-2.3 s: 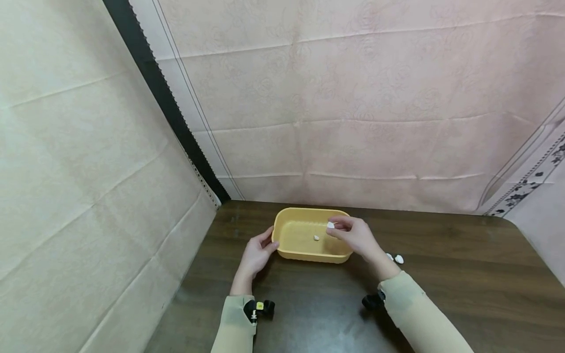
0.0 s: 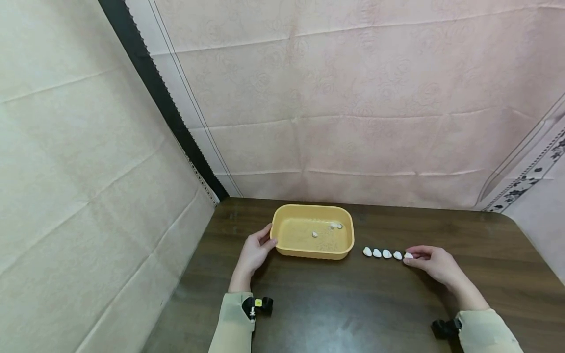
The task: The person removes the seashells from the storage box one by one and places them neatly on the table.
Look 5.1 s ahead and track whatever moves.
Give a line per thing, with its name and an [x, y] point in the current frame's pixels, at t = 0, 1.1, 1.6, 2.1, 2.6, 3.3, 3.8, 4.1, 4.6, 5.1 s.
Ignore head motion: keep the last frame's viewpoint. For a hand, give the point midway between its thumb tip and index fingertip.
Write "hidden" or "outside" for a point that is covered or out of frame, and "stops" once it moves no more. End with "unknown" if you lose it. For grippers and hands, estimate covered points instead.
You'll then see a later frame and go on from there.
right hand: [403, 257] [402, 257] [403, 257] [403, 258] [407, 256] [385, 242] [352, 232] [334, 229] [320, 223] [320, 217]

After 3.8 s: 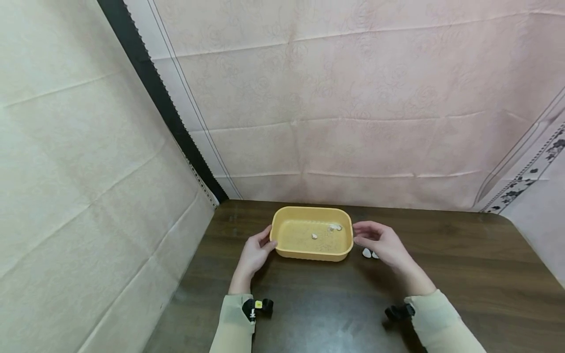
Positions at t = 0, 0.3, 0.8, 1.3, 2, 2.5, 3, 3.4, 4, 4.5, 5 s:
round white seashell: [332, 227] [332, 227] hidden hidden hidden hidden [317, 231] stops
right hand: [352, 233] [333, 230] [320, 224] [320, 219] [312, 221] [313, 226] [314, 229] stops

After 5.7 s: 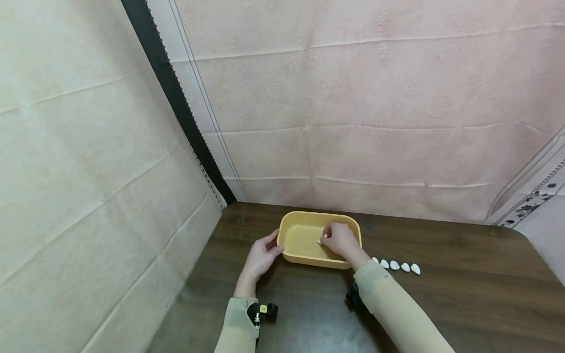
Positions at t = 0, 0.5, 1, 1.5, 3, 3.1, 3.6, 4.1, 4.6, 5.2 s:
round white seashell: [324, 236] [324, 233] [334, 224] [363, 229] [426, 269] stops
right hand: [320, 238] [319, 236] [329, 224] [360, 230] [422, 271] [422, 271] [421, 270] [422, 270] [423, 266] [376, 239]

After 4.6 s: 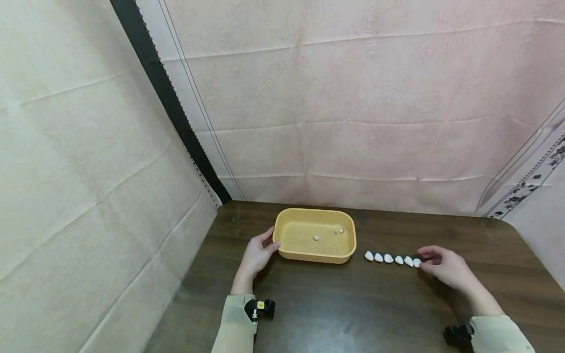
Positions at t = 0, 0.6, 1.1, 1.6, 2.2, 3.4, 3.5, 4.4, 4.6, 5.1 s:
small white seashell: [342, 230] [342, 230] hidden hidden hidden [318, 234] [318, 235] [318, 236] [317, 233] [322, 222]
right hand: [416, 259] [370, 234] [324, 225] [322, 223] [318, 225] [318, 235] [317, 235] [316, 237] [316, 233] [320, 222]

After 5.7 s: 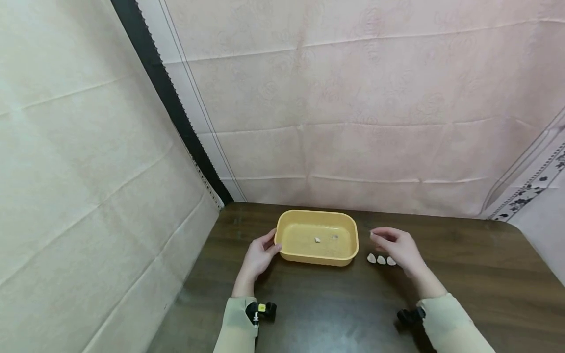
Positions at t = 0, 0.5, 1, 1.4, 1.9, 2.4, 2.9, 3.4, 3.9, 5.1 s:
small white seashell: [372, 232] [416, 250] [429, 261] [430, 264] stops
right hand: [369, 233] [414, 251] [427, 262] [428, 263] [428, 265] [427, 266] [427, 266] [427, 266] [432, 257] [329, 229]

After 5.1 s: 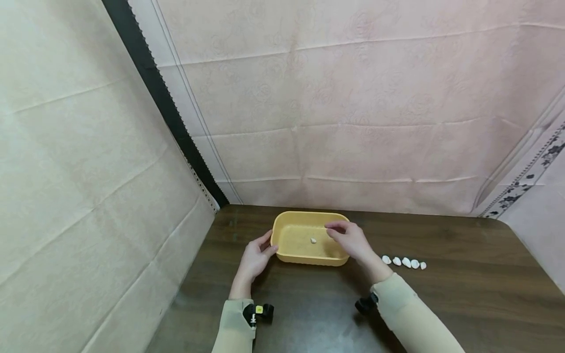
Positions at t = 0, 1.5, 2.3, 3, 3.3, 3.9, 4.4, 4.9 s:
right hand: [325, 229] [319, 228] [314, 241] [315, 243] [314, 242] [316, 242] [316, 235] [315, 232]

